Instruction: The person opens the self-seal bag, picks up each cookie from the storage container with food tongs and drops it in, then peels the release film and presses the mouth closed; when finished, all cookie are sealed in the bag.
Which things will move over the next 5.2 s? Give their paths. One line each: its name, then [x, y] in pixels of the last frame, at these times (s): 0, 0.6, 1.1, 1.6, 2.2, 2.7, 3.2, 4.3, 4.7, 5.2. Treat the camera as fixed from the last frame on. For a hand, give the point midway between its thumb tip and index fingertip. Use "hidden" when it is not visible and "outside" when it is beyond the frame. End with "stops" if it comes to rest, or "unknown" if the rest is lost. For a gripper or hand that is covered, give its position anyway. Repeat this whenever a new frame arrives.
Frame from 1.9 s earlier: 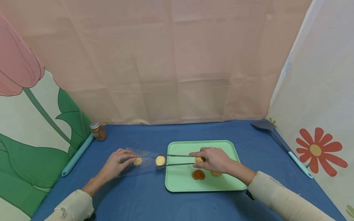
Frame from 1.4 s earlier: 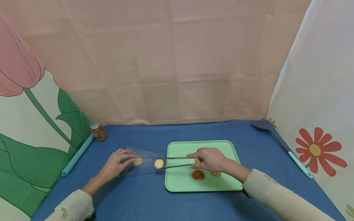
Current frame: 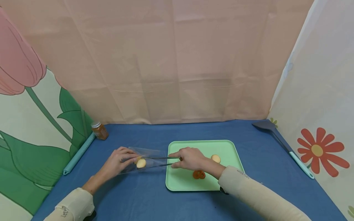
metal food tongs: [163, 161] [157, 161] [155, 160] [169, 160] [205, 163] [221, 175] [227, 174] [223, 164] stops
pale round cookie: [141, 163] [136, 163] stops
right hand: [167, 162] [160, 162] [157, 162] [175, 162] [212, 165] [227, 177] [233, 177] [229, 166] stops

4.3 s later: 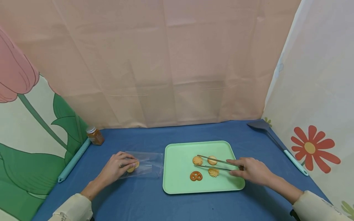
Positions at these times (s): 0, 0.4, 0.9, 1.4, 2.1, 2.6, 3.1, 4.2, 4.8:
metal food tongs: [219, 165] [219, 164] [220, 164] [220, 164] [220, 164] [217, 163] [215, 163] [190, 163] [183, 164]
speckled golden cookie: [197, 161] [197, 161] [198, 159] [198, 159] [197, 159] [195, 158] [192, 159] [167, 162] [160, 165]
right hand: [225, 167] [225, 166] [225, 166] [225, 166] [225, 166] [223, 165] [221, 166] [197, 165] [188, 166]

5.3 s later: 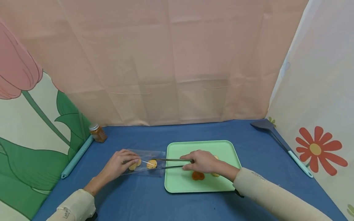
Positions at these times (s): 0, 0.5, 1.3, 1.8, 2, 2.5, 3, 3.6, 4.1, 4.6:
metal food tongs: [174, 163] [163, 163] [155, 160] [159, 160] [165, 160] [188, 162] [211, 165] [225, 173] [224, 177] [224, 178]
speckled golden cookie: [152, 165] [142, 164] [138, 161] stops
right hand: [179, 165] [167, 164] [159, 162] [165, 161] [171, 162] [194, 165] [217, 169] [231, 176] [231, 179] [230, 180]

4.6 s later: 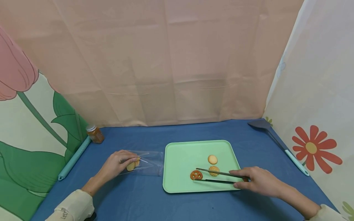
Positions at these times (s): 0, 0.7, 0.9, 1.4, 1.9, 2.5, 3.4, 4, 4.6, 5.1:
metal food tongs: [222, 177] [221, 177] [221, 177] [221, 177] [221, 178] [221, 175] [214, 170] [207, 169] [198, 168] [191, 166]
brown pretzel cookie: [196, 176] [196, 176] [196, 176] [196, 175] [196, 175] [196, 173] [190, 167] [184, 167] [174, 166] [167, 166]
right hand: [228, 180] [227, 180] [227, 179] [227, 180] [228, 179] [228, 177] [222, 172] [215, 171] [206, 169] [198, 168]

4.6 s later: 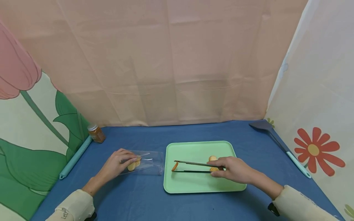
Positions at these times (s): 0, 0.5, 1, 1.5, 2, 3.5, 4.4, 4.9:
metal food tongs: [199, 168] [191, 167] [187, 163] [186, 160] [184, 159] [158, 162] [161, 162] [181, 164]
brown pretzel cookie: [175, 166] [168, 166] [164, 163] [162, 159] [161, 159] [136, 164] [133, 167] [133, 167]
right hand: [207, 170] [199, 169] [193, 165] [193, 162] [190, 161] [163, 163] [168, 163] [190, 166]

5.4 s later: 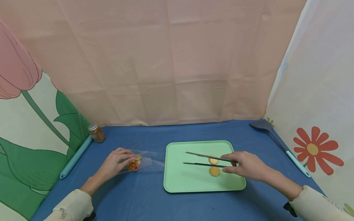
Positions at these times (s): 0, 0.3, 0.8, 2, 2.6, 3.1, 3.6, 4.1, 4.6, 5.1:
metal food tongs: [210, 161] [219, 164] [232, 169] [242, 178] [242, 177] [243, 176] [241, 175] [233, 170] [227, 167] [216, 166]
ridged swirl cookie: [215, 171] [215, 171] [215, 171] [215, 171] [215, 172] [215, 169] [213, 169] [206, 164] [200, 163] [189, 162]
right hand: [218, 165] [227, 167] [239, 172] [249, 181] [249, 181] [249, 179] [247, 178] [240, 173] [234, 170] [224, 168]

